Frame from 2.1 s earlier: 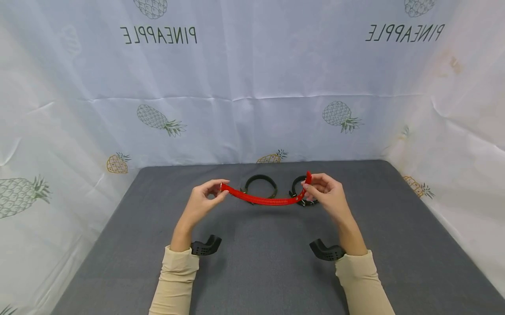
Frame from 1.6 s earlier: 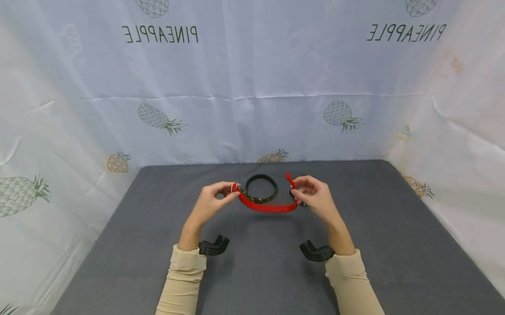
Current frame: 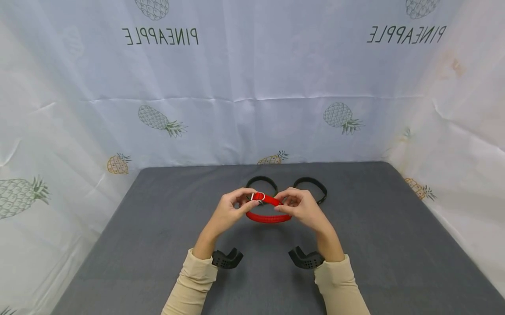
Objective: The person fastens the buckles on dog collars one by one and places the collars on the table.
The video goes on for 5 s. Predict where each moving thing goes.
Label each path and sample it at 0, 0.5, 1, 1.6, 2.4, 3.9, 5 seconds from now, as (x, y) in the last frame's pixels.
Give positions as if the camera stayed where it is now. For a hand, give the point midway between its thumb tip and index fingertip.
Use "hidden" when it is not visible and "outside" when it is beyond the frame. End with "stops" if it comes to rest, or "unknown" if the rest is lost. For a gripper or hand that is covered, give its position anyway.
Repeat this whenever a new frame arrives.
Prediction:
right hand: (275, 207) (273, 207) (272, 208) (263, 204) (268, 198) (266, 203) (265, 200)

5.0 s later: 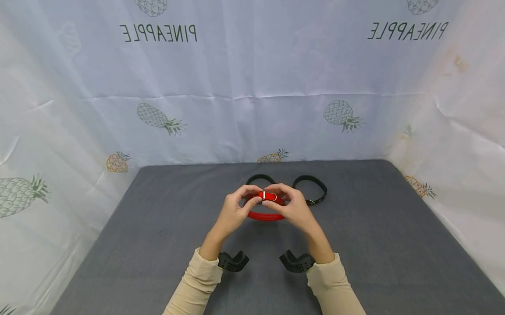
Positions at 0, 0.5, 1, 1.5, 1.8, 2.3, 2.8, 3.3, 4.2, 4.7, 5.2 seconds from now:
left hand: (261, 198) (263, 199) (262, 200) (260, 197) (256, 195) (246, 188) (245, 186) (265, 198) stops

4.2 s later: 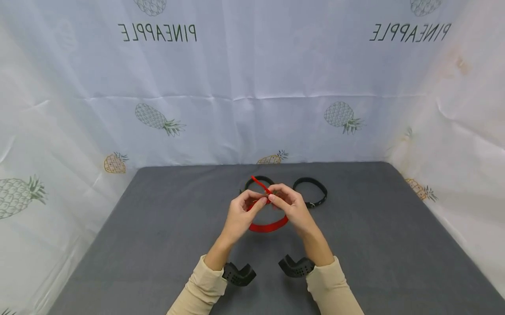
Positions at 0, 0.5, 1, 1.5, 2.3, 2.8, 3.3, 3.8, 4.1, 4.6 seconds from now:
left hand: (266, 201) (265, 202) (264, 202) (264, 202) (263, 201) (257, 196) (261, 197) (266, 200) stops
right hand: (268, 195) (267, 197) (266, 198) (267, 195) (268, 197) (273, 194) (279, 191) (278, 192) (275, 195) (280, 196)

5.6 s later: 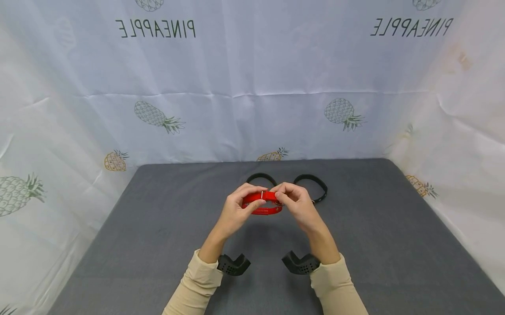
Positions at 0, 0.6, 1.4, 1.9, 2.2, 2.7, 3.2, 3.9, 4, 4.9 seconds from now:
red dog collar: (264, 203) (263, 204) (263, 205) (264, 206) (264, 206) (263, 206) (265, 202) (263, 211) (262, 212) (245, 195)
left hand: (266, 199) (266, 200) (262, 197) (263, 198) (264, 200) (264, 198) (260, 193) (258, 202) (257, 201) (216, 180)
right hand: (275, 200) (273, 201) (274, 195) (272, 200) (273, 201) (271, 200) (279, 199) (286, 209) (284, 210) (256, 199)

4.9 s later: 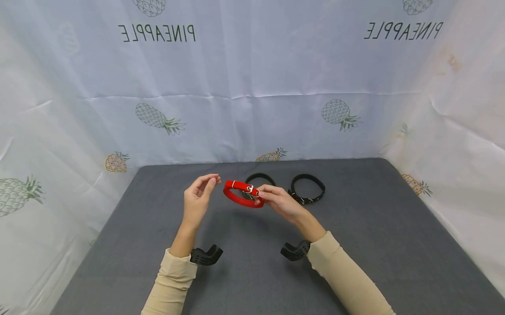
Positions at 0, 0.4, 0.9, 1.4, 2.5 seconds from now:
red dog collar: (244, 193) (229, 188) (224, 184) (220, 185) (216, 190)
left hand: (216, 179) (199, 177) (187, 175) (185, 174) (181, 174)
right hand: (255, 198) (238, 197) (227, 198) (219, 197) (213, 202)

